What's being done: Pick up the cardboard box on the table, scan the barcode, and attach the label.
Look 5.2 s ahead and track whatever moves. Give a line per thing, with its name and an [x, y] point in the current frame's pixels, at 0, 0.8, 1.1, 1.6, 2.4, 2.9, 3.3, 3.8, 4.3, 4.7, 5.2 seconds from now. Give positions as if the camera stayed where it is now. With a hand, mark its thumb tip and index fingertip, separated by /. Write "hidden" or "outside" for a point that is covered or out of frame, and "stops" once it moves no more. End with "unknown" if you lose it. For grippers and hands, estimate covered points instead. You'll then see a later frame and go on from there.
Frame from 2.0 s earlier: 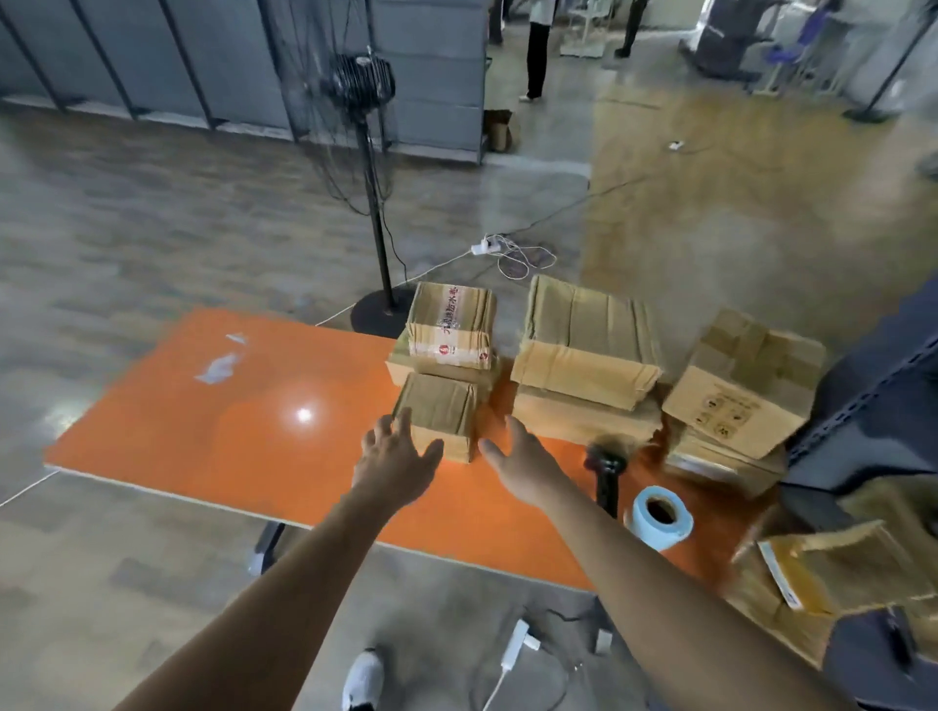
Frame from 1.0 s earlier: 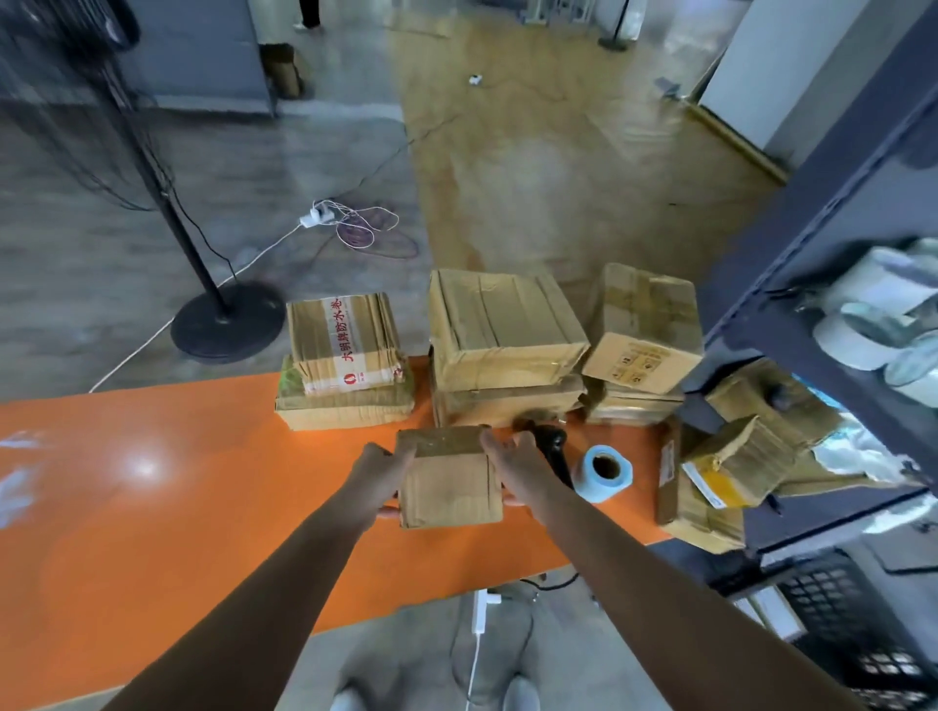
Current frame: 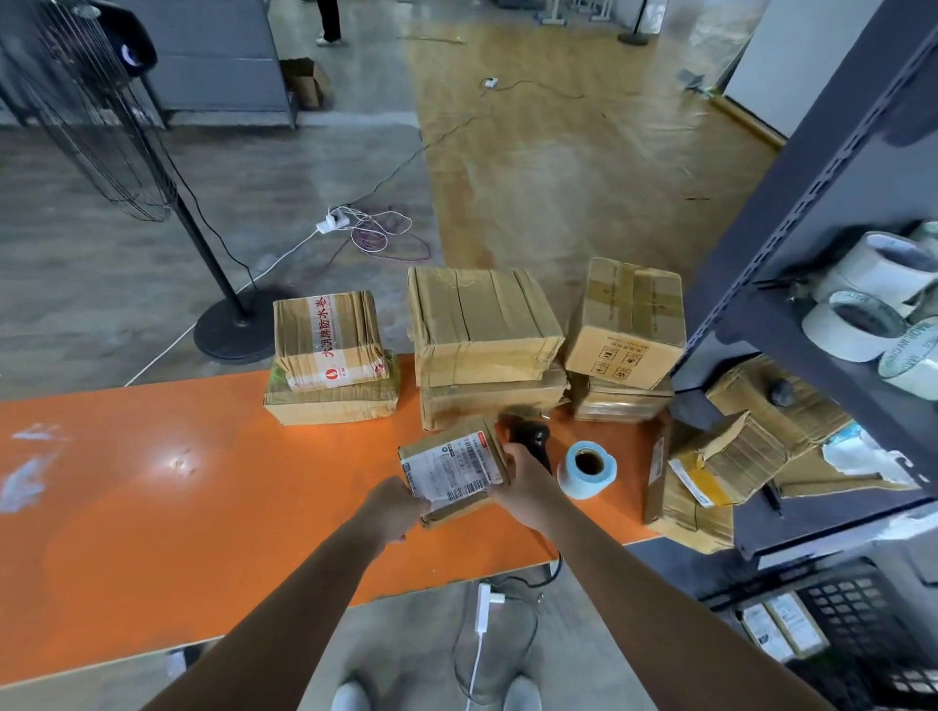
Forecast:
small brown cardboard box with shipping label: [453, 471] [463, 469] [465, 467] [468, 469] [468, 469] [468, 469] [468, 469] [468, 469] [467, 452] [485, 466] [485, 466]
black corded barcode scanner: [531, 440] [531, 440] [532, 443] [533, 467] [506, 452] [485, 469] [511, 470] [533, 460] [538, 476] stops
light blue label roll: [586, 469] [586, 469] [586, 469] [586, 469] [586, 469] [586, 469] [586, 469] [586, 469] [586, 469] [586, 456] [534, 439]
left hand: [423, 507]/[425, 497] [454, 531]/[437, 450] [466, 510]/[438, 452] [468, 518]/[436, 455] [459, 519]/[423, 430] [446, 522]/[409, 433] [458, 516]/[421, 430] [493, 491]/[448, 426] [535, 481]/[486, 421] [542, 476]/[501, 431] [526, 438]/[499, 417]
right hand: [486, 485]/[492, 452] [474, 483]/[486, 437] [521, 458]/[532, 435] [524, 476]/[539, 466] [489, 449]/[495, 462] [475, 460]/[478, 473] [501, 461]/[502, 474] [524, 471]/[532, 466] [548, 459]/[546, 447] [571, 459]/[567, 443] [548, 433]/[545, 399]

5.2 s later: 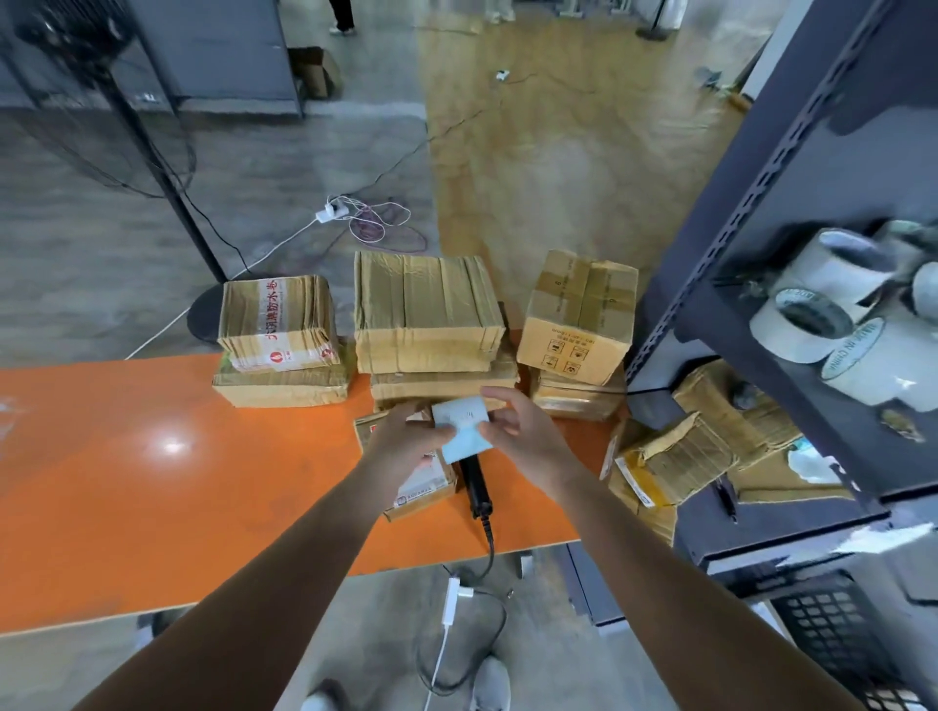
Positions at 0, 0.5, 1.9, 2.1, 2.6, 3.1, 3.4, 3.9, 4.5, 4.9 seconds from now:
small brown cardboard box with shipping label: [409, 466] [409, 466] [409, 466] [409, 466] [409, 466] [409, 466] [388, 451] [388, 452] [396, 451] [400, 453]
light blue label roll: [462, 428] [412, 422] [518, 454] [526, 467] [517, 476] [530, 465] stops
white sticker label: hidden hidden [480, 424] [491, 443] [447, 454] [405, 468] [405, 478] [408, 481] [403, 479] [403, 473]
left hand: [454, 427]/[433, 405] [410, 441]/[398, 390] [452, 414]/[458, 419] [461, 432]/[465, 439] [423, 443]/[429, 441] [384, 462]/[384, 455] [382, 470]/[363, 466] [388, 475]/[360, 482] [398, 487]/[371, 484] [368, 458]/[372, 478]
right hand: [474, 423]/[477, 388] [438, 409]/[433, 395] [519, 427]/[529, 411] [526, 449]/[531, 433] [510, 436]/[508, 443] [424, 451]/[426, 459] [419, 454]/[426, 466] [414, 460]/[435, 441] [418, 472]/[437, 437] [415, 441]/[432, 425]

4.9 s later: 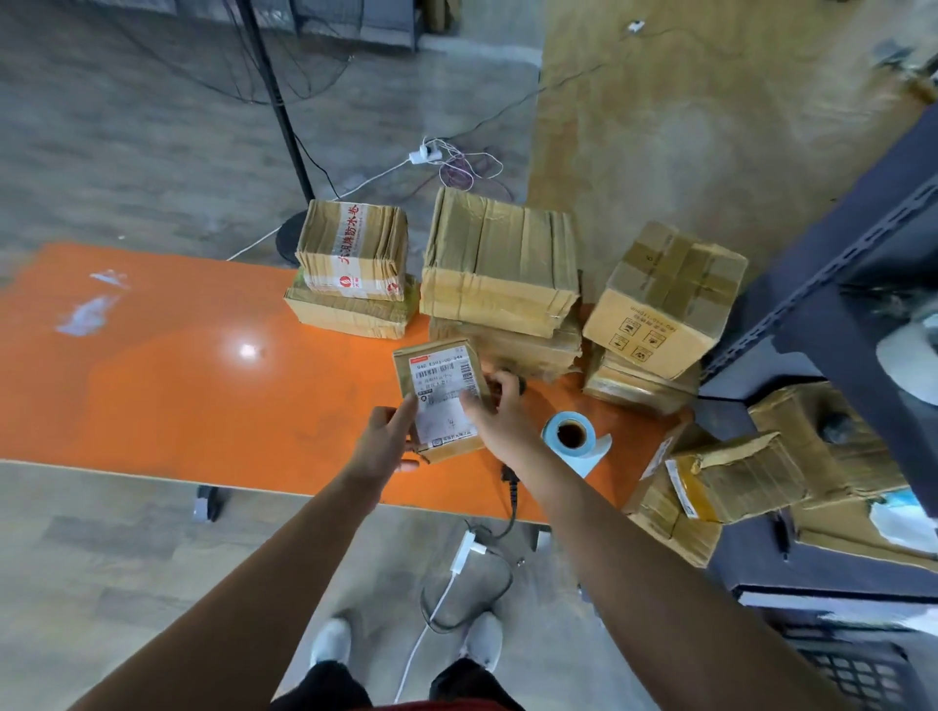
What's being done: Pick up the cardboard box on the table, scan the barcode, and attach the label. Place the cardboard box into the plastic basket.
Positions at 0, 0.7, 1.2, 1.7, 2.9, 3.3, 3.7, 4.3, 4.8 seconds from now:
small brown cardboard box with shipping label: [444, 397] [610, 583] outside outside outside [857, 686] [801, 652] [827, 677] [828, 681]
white sticker label: [443, 419] [584, 616] outside outside hidden hidden hidden hidden hidden
left hand: [412, 396]/[412, 417] [535, 544]/[525, 486] outside outside outside outside/[863, 704] outside/[811, 676] outside/[837, 680] outside
right hand: [461, 392]/[481, 380] [641, 628]/[667, 626] outside outside outside outside [817, 699]/[843, 683] outside/[888, 690] outside

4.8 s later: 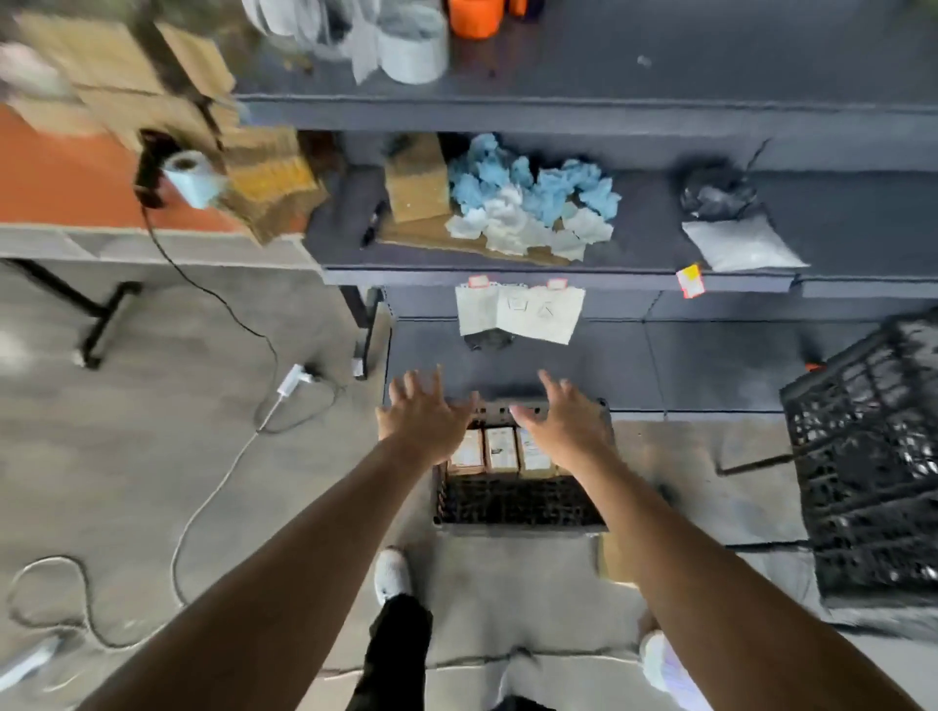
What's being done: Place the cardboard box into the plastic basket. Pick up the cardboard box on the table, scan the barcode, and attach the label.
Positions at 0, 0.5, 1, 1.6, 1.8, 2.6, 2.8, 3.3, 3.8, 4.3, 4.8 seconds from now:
small cardboard box with yellow tape: [268, 166] [268, 166] [268, 166] [268, 166] [265, 161] [240, 141] [207, 131] [130, 123] [114, 125] [89, 122] [83, 148]
left hand: [474, 392]/[432, 359] [161, 301]/[120, 268] outside [154, 149]/[145, 131] [198, 130]/[194, 119] [189, 147]/[203, 96] [151, 115]/[163, 76] [54, 86]/[78, 64] [26, 63]/[54, 69] outside/[24, 83] outside/[3, 125]
right hand: [512, 403]/[544, 369] [215, 301]/[259, 244] [64, 236]/[121, 209] [198, 160]/[244, 132] [221, 157]/[278, 126] [220, 116]/[264, 112] [182, 94]/[225, 107] [109, 72]/[147, 90] [90, 59]/[132, 84] [64, 61]/[91, 83] [43, 106]/[72, 116]

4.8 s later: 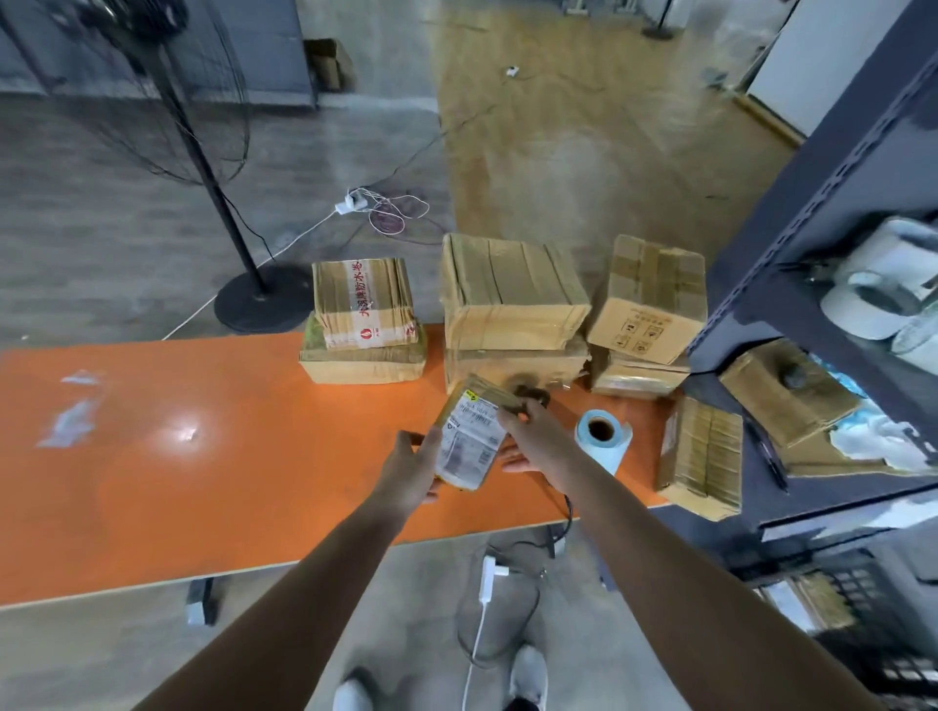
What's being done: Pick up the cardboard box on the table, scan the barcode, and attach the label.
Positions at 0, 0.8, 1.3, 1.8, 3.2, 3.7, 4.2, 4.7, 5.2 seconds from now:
black corded barcode scanner: [532, 399] [532, 399] [548, 421] [568, 423] [509, 476] [550, 437] [544, 433] [548, 448] [548, 448]
light blue label roll: [601, 438] [601, 438] [601, 438] [601, 438] [601, 438] [601, 438] [601, 438] [625, 437] [585, 425]
left hand: [437, 426]/[431, 441] [475, 465]/[436, 406] [489, 461]/[437, 406] [485, 472]/[434, 400] [456, 514]/[419, 428] [493, 472]/[447, 402] [512, 463]/[468, 397] [555, 440]/[509, 378] [541, 429]/[516, 393]
right hand: [496, 413]/[502, 410] [521, 441]/[525, 433] [536, 436]/[547, 430] [546, 419]/[558, 418] [496, 457]/[498, 472] [532, 437]/[538, 445] [534, 444]/[539, 436] [573, 425]/[582, 407] [586, 407]/[586, 387]

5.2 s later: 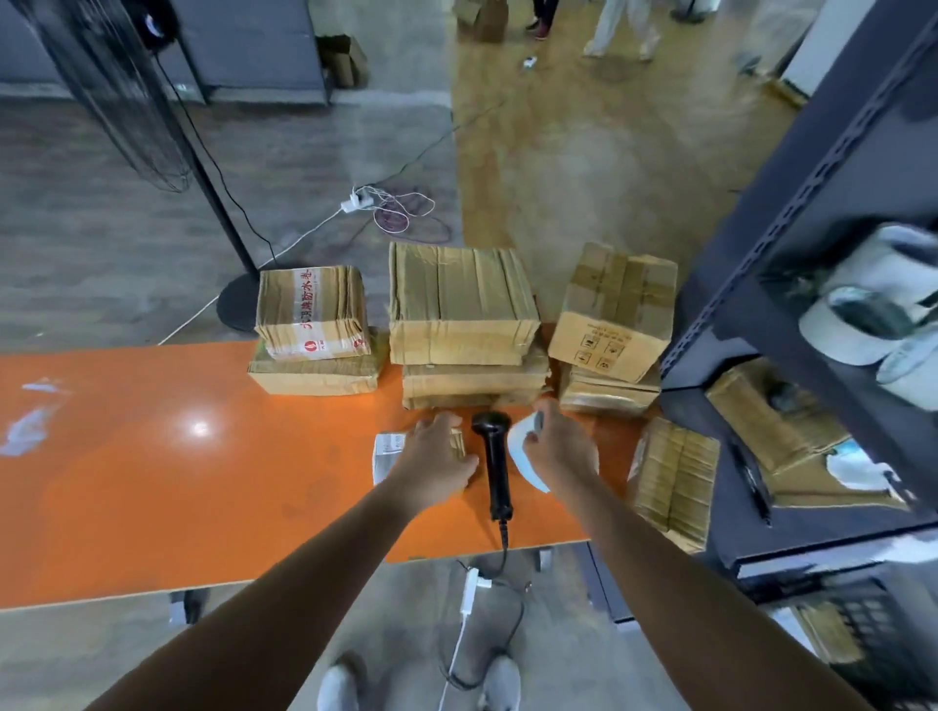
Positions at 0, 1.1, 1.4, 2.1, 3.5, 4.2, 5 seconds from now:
light blue label roll: [533, 449] [413, 422] [419, 416] [444, 421] [549, 449] [558, 462] [558, 462]
white sticker label: hidden hidden hidden hidden [492, 448] [410, 435] [400, 450]
left hand: [475, 455]/[456, 414] [396, 436]/[392, 374] [399, 430]/[400, 369] [423, 384]/[428, 393] [470, 437]/[472, 434] [389, 428]/[392, 424] [379, 442]/[362, 430]
right hand: [535, 430]/[539, 407] [440, 399]/[436, 387] [442, 397]/[441, 397] [477, 394]/[472, 401] [539, 448]/[539, 451] [436, 420]/[436, 422] [422, 436]/[424, 446]

